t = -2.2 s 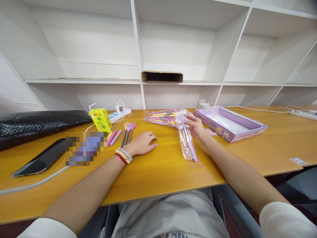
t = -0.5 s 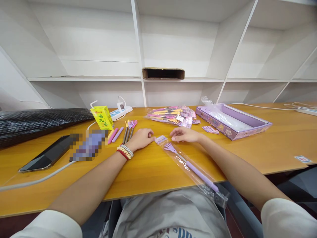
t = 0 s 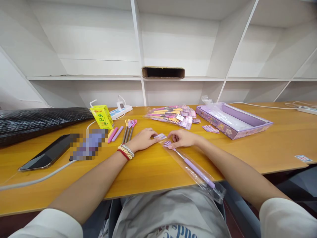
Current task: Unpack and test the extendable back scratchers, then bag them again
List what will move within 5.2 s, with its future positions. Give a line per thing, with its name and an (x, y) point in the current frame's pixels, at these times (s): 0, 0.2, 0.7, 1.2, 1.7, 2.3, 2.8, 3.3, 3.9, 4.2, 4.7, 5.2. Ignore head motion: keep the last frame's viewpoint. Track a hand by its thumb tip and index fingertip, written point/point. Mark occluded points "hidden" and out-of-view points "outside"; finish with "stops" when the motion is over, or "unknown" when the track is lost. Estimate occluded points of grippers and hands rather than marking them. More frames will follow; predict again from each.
purple extendable back scratcher: (187, 161) (187, 161) (184, 169) (184, 164) (176, 156) (172, 129) (167, 125) (167, 129) (167, 130) (165, 132) (165, 133) (159, 119)
clear plastic sleeve with label: (189, 165) (189, 165) (186, 175) (185, 171) (174, 159) (171, 129) (168, 125) (169, 130) (168, 131) (166, 134) (166, 134) (162, 121)
purple handle grip: (200, 173) (200, 173) (195, 184) (191, 179) (176, 172) (163, 137) (156, 127) (157, 128) (158, 130) (155, 134) (156, 134) (149, 118)
left hand: (161, 139)/(159, 138) (160, 138)/(159, 138) (160, 137)/(160, 138) (161, 134)/(160, 126) (165, 140)/(165, 139) (163, 144)/(161, 138) (153, 136)/(152, 129) (154, 135)/(151, 128) (153, 132)/(153, 127) (143, 132)/(146, 130) (149, 137)/(150, 137) (141, 118)/(142, 116)
right hand: (170, 149)/(168, 140) (170, 147)/(168, 142) (167, 145)/(165, 139) (168, 135)/(170, 132) (175, 126)/(177, 117) (190, 114)/(196, 103) (194, 117)/(197, 112) (191, 127)/(190, 125) (186, 123)/(189, 123) (190, 124)/(192, 118) (175, 137)/(174, 132) (176, 128)/(175, 123)

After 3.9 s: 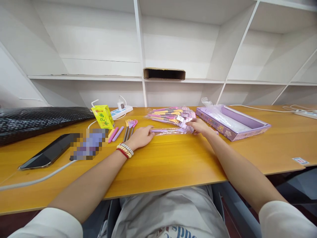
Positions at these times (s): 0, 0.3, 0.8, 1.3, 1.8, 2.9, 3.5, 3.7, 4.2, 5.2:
purple extendable back scratcher: (167, 131) (165, 133) (165, 134) (159, 120) (156, 115) (164, 116) (168, 124) (171, 122) (183, 128) (172, 133)
clear plastic sleeve with label: (169, 132) (167, 134) (167, 135) (163, 121) (168, 118) (163, 132) stops
purple handle grip: (158, 131) (155, 135) (157, 135) (150, 119) (146, 115) (153, 118) (159, 128) (161, 126) (180, 140) (165, 144)
left hand: (153, 133)/(154, 128) (144, 132)/(147, 130) (150, 138)/(150, 137) (142, 119)/(143, 116) (139, 116)/(139, 114) (145, 119)/(142, 119) (154, 133)/(155, 131) (155, 133)/(156, 131) (158, 142)/(155, 139) (169, 143)/(168, 145)
right hand: (186, 124)/(189, 124) (190, 125)/(192, 119) (176, 138)/(174, 133) (176, 129)/(175, 124) (182, 121)/(181, 116) (181, 121)/(178, 120) (184, 117)/(185, 119) (184, 118)/(183, 118) (183, 119)/(181, 125) (183, 117)/(179, 120)

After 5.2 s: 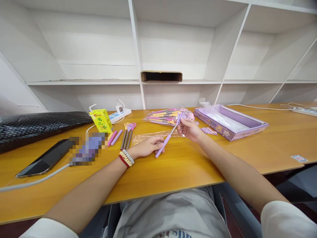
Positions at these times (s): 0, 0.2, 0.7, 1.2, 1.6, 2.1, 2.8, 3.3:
purple extendable back scratcher: (170, 135) (171, 134) (169, 131) (171, 123) (170, 117) (178, 119) (173, 119) (172, 120)
purple handle grip: (163, 146) (163, 143) (161, 139) (151, 131) (116, 125) stops
left hand: (167, 145)/(166, 147) (167, 146)/(165, 148) (163, 143)/(159, 144) (156, 131)/(149, 136) (131, 123)/(126, 128) (124, 122)/(120, 126) (127, 125)/(124, 122) (126, 123)/(123, 123)
right hand: (181, 119)/(176, 121) (183, 116)/(178, 119) (180, 119)/(182, 123) (189, 110)/(190, 115) (226, 103)/(225, 108) unknown

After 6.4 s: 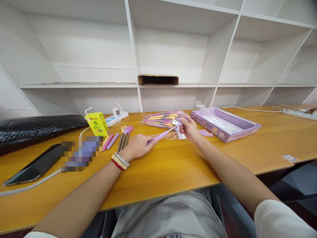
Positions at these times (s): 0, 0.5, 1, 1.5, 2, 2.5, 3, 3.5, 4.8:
purple extendable back scratcher: (166, 132) (168, 134) (165, 139) (167, 132) (168, 139) (168, 131) (165, 120) (173, 125) (178, 126)
purple handle grip: (157, 139) (158, 142) (158, 150) (176, 134) (173, 139) (173, 146) (161, 130) (167, 132) (170, 134)
left hand: (157, 141)/(155, 144) (157, 145)/(156, 145) (163, 147)/(159, 153) (147, 132)/(142, 119) (155, 141)/(153, 141) (157, 134)/(154, 126) (165, 136)/(166, 131) (175, 143)/(173, 128) (176, 143)/(174, 136)
right hand: (181, 118)/(183, 118) (176, 125)/(177, 120) (165, 138)/(164, 140) (168, 135)/(167, 136) (167, 142)/(166, 142) (167, 133)/(168, 135) (163, 120)/(162, 119) (167, 115)/(174, 123) (170, 120)/(180, 124)

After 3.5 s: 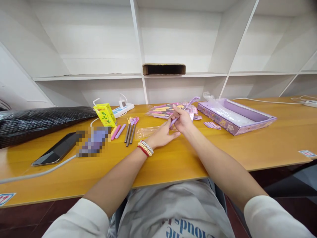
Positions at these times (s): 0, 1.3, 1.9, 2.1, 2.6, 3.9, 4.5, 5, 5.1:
purple extendable back scratcher: (179, 115) (183, 117) (184, 116) (184, 116) (182, 116) (180, 111) (182, 110) (190, 113) (191, 112)
left hand: (180, 133)/(178, 119) (182, 134)/(179, 126) (182, 128)/(175, 122) (184, 127)/(175, 122) (183, 130)/(172, 124) (175, 124)/(169, 129) (171, 124)/(168, 127) (181, 132)/(179, 126) (182, 131)/(179, 126)
right hand: (173, 105)/(180, 114) (176, 111)/(186, 115) (177, 111)/(187, 113) (178, 110)/(188, 112) (176, 109)/(185, 112) (187, 100)/(187, 103) (186, 99)/(183, 104) (177, 108)/(186, 116) (176, 109)/(185, 115)

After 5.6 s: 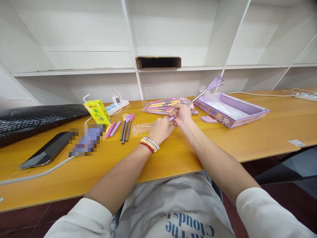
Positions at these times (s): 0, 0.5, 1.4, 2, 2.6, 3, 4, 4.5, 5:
purple extendable back scratcher: (188, 106) (189, 104) (188, 105) (189, 103) (186, 107) (196, 105) (189, 109) (188, 114) (178, 122)
purple handle grip: (171, 120) (172, 122) (173, 121) (172, 121) (161, 135) (170, 121) hidden (115, 132) (115, 129)
left hand: (177, 123)/(169, 123) (182, 123)/(173, 131) (179, 128)/(172, 122) (180, 125)/(169, 126) (181, 129)/(168, 133) (174, 123)/(168, 124) unknown
right hand: (172, 106)/(182, 108) (176, 104)/(185, 105) (174, 105)/(183, 109) (175, 100)/(185, 105) (179, 97)/(189, 103) (191, 95)/(199, 102) (192, 99)/(188, 108) (185, 103)/(187, 115) (177, 109)/(176, 121)

